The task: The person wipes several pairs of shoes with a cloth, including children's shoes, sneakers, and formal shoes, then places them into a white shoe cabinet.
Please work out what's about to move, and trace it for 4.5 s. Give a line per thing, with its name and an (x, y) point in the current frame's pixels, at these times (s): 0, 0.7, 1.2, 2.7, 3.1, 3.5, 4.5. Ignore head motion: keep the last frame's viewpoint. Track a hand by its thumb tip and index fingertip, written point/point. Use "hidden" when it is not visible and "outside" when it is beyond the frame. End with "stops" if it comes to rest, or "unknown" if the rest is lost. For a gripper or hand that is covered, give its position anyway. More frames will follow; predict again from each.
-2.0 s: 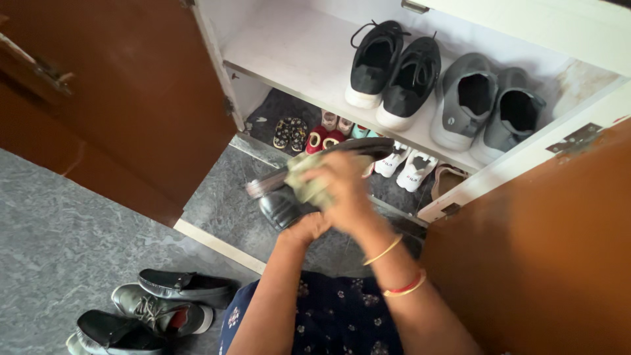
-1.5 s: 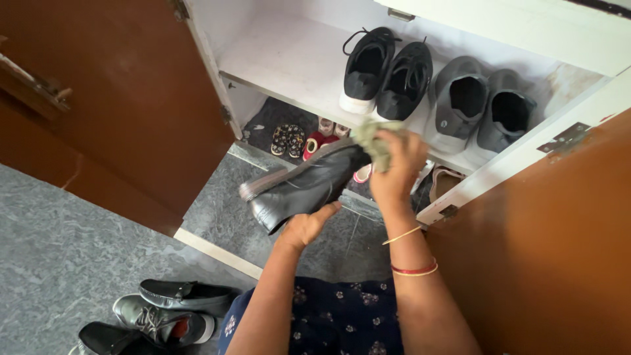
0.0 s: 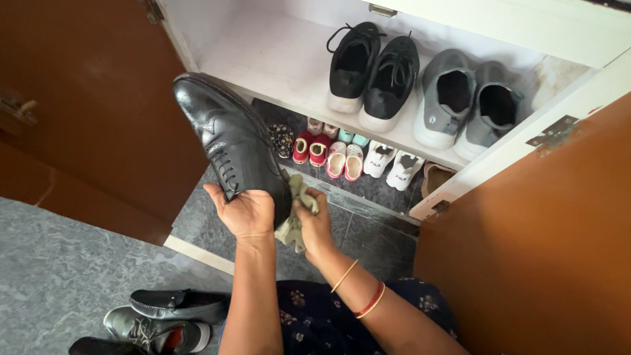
black leather dress shoe: (235, 143) (257, 130) (294, 122) (323, 53) stops
olive green cloth: (295, 212) (298, 231) (265, 235) (384, 160) (400, 160) (399, 166) (418, 167)
black sneaker with white sole: (389, 83) (389, 83) (389, 83) (407, 67) (408, 76) (418, 78) (418, 78)
left hand: (204, 181)/(223, 152) (222, 167)/(252, 147) (314, 189)/(303, 165) (374, 124)/(366, 97) (394, 132)/(376, 100) (363, 124)/(343, 96) (410, 145)/(412, 127)
right hand: (296, 202)/(302, 191) (312, 185)/(286, 185) (325, 177)/(288, 175) (404, 145)/(404, 142) (410, 148)/(413, 144) (414, 153)/(423, 152) (421, 162)/(423, 161)

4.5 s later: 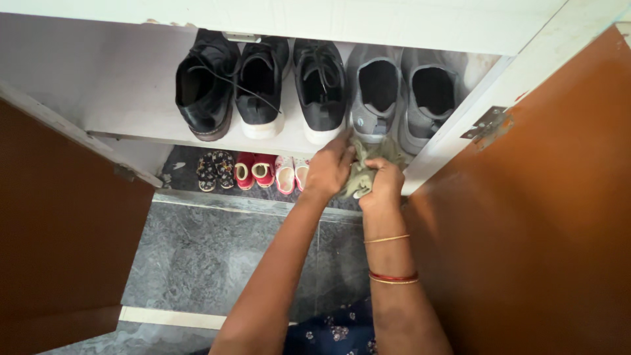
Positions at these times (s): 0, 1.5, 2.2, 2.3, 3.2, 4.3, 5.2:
black leather dress shoe: (207, 86) (207, 86) (207, 86) (207, 86) (221, 75) (232, 70) (232, 70)
olive green cloth: (367, 166) (359, 164) (354, 165) (353, 164) (352, 164) (334, 168) outside
black sneaker with white sole: (261, 87) (261, 87) (279, 83) (283, 82) stops
grey slip-on sneaker: (375, 95) (393, 91) stops
left hand: (350, 149)/(348, 128) (313, 121)/(282, 99) (311, 120)/(261, 95) (314, 122)/(265, 95) (243, 114)/(222, 99) (243, 157)/(210, 127) outside
right hand: (369, 159)/(371, 157) (368, 154)/(365, 152) (360, 156)/(357, 151) (360, 155)/(358, 151) (358, 156)/(354, 151) (342, 157)/(337, 148) outside

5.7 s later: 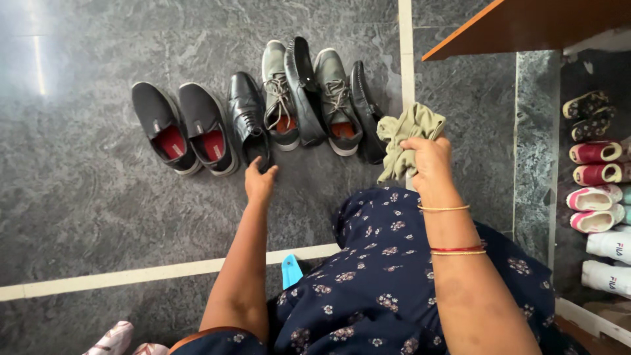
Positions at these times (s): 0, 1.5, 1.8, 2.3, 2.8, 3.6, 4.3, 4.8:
black leather dress shoe: (248, 118) (627, 184) outside outside outside outside outside outside
olive green cloth: (407, 138) outside outside outside outside outside outside outside
left hand: (276, 168)/(257, 157) (504, 277)/(519, 276) outside outside outside outside outside outside
right hand: (405, 143)/(410, 121) outside outside outside outside outside outside outside

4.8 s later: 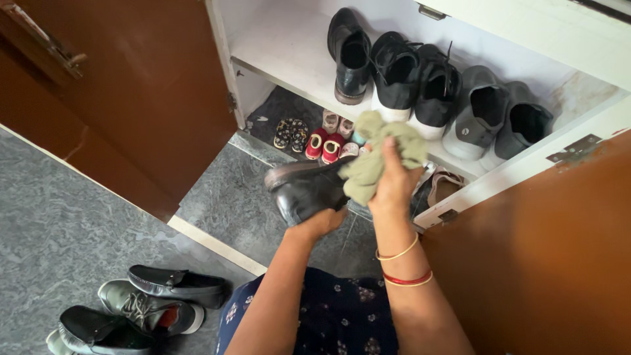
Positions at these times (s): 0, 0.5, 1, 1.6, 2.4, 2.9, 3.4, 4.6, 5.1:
black leather dress shoe: (314, 187) (309, 188) (301, 190) (312, 184) (300, 188) (315, 178) (330, 177) (327, 156) (342, 147)
olive green cloth: (382, 156) (337, 162) (328, 174) (380, 154) (310, 181) (400, 148) (307, 185) (362, 159) (376, 161)
left hand: (348, 208)/(332, 178) (345, 204)/(349, 193) (316, 199)/(311, 185) (301, 176)/(325, 166) (332, 186)/(341, 170) (348, 201)/(343, 185) (346, 207)/(334, 184) (292, 169)/(325, 156) (281, 165)/(329, 152)
right hand: (385, 142)/(390, 134) (341, 169)/(344, 149) (315, 184)/(326, 158) (369, 146)/(385, 140) (301, 187)/(313, 166) (390, 140)/(411, 131) (298, 191)/(307, 174) (352, 165)/(373, 154) (375, 158)/(380, 146)

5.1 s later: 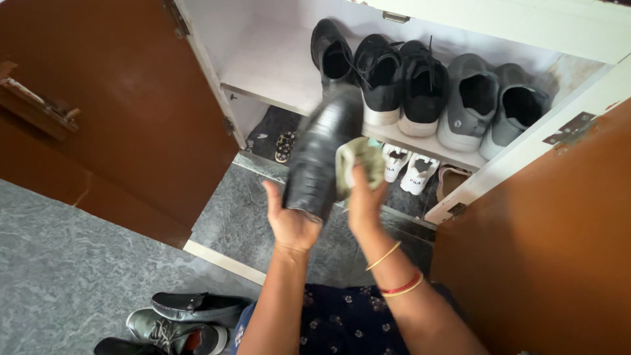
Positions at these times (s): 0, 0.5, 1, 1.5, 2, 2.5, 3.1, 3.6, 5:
black leather dress shoe: (321, 156) (337, 159) (299, 208) (310, 195) (280, 134) (255, 148) (272, 172) (287, 171) (264, 132)
olive green cloth: (359, 166) (380, 169) (326, 185) (380, 155) (312, 204) (320, 211) (339, 180) (360, 183) (306, 190)
left hand: (262, 181)/(309, 162) (280, 183)/(320, 168) (323, 229)/(304, 227) (343, 221)/(339, 214) (255, 178)/(275, 160) (236, 189)/(259, 161) (276, 186)/(296, 167) (282, 184)/(304, 165) (258, 183)/(289, 169)
right hand: (357, 162)/(362, 149) (385, 161)/(390, 150) (319, 192)/(330, 175) (373, 154)/(390, 144) (311, 201)/(316, 186) (336, 183)/(315, 176) (329, 182)/(346, 169) (362, 167)/(354, 161) (308, 205)/(306, 181)

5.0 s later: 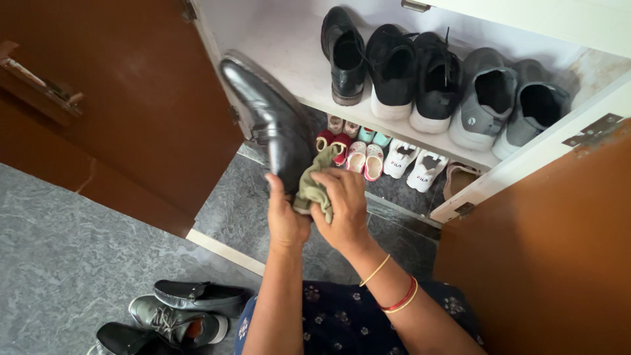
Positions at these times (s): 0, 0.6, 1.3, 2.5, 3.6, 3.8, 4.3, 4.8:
black leather dress shoe: (274, 123) (275, 125) (284, 151) (312, 165) (342, 161) (347, 149) (333, 151) (325, 188)
olive green cloth: (315, 184) (315, 181) (358, 178) (348, 198) (370, 190) (372, 182) (352, 189) (392, 145)
left hand: (267, 175)/(299, 161) (260, 175)/(300, 158) (250, 173)/(286, 148) (298, 168)/(309, 156) (330, 220)/(337, 214) (340, 216)/(333, 198) (274, 171)/(312, 159) (351, 217)/(355, 222)
right hand: (317, 199)/(316, 174) (310, 199)/(309, 171) (376, 162)/(356, 149) (365, 167)/(348, 158) (362, 153)/(363, 149) (369, 149)/(375, 143) (354, 156)/(360, 144) (391, 140)/(413, 133)

